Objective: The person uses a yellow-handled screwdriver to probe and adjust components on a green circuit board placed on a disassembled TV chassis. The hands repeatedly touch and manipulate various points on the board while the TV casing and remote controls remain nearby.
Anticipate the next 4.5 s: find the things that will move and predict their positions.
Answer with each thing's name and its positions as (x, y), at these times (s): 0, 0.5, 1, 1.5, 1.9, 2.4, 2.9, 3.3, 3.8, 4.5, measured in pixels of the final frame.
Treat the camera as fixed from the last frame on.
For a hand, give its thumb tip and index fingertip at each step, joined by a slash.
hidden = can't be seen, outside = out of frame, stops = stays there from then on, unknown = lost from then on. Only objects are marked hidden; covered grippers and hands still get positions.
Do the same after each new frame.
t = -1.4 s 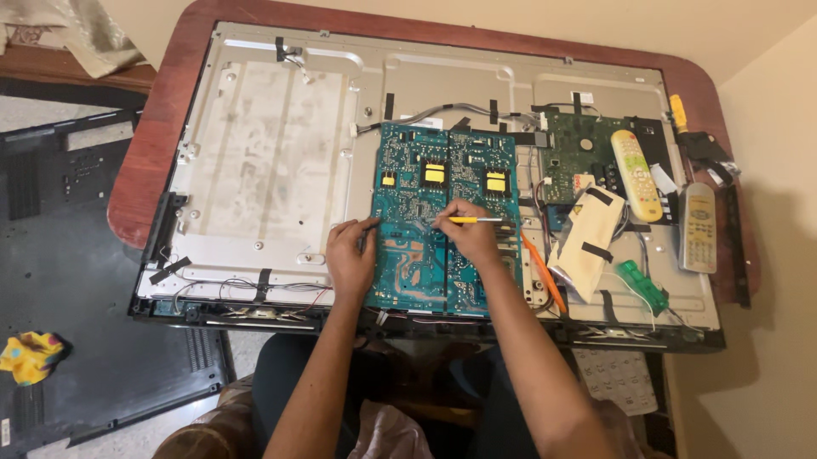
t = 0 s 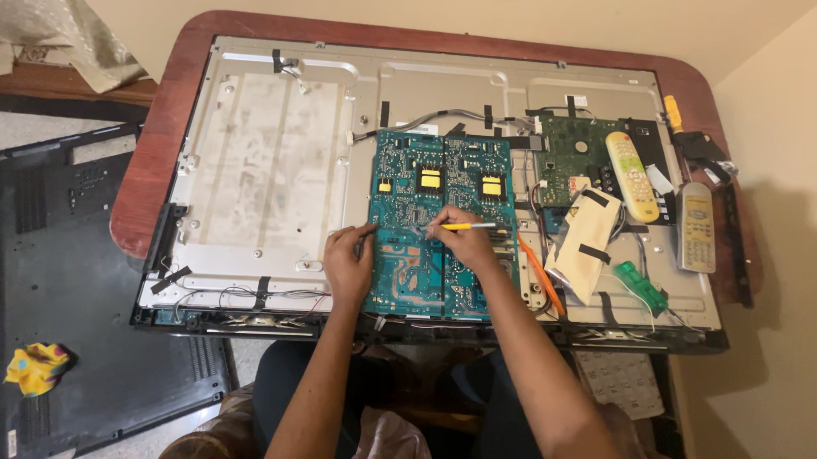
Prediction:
yellow-handled screwdriver: (461, 226) (459, 228) (466, 232) (452, 230) (462, 233) (453, 228) (454, 224) (453, 225) (480, 235) (469, 239)
right hand: (434, 228)/(437, 230) (430, 230)/(434, 231) (433, 233)/(438, 235) (425, 231)/(430, 233) (430, 230)/(434, 233) (428, 229)/(430, 232) (428, 227)/(431, 232) (427, 224)/(428, 225) (455, 224)/(444, 213) (451, 232)/(452, 231)

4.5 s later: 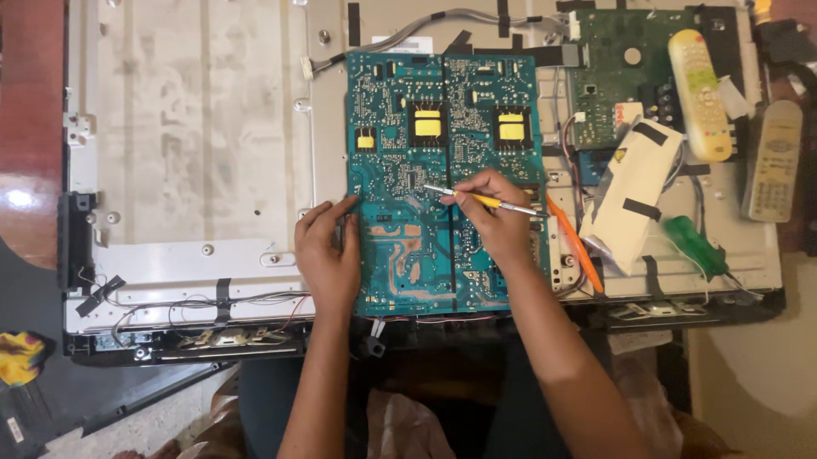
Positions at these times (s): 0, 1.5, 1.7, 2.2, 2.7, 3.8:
yellow-handled screwdriver: (483, 200) (470, 209) (468, 206) (463, 193) stops
right hand: (458, 192)/(459, 191) (447, 203)/(447, 204) (444, 201)/(445, 200) (439, 189)/(440, 189) stops

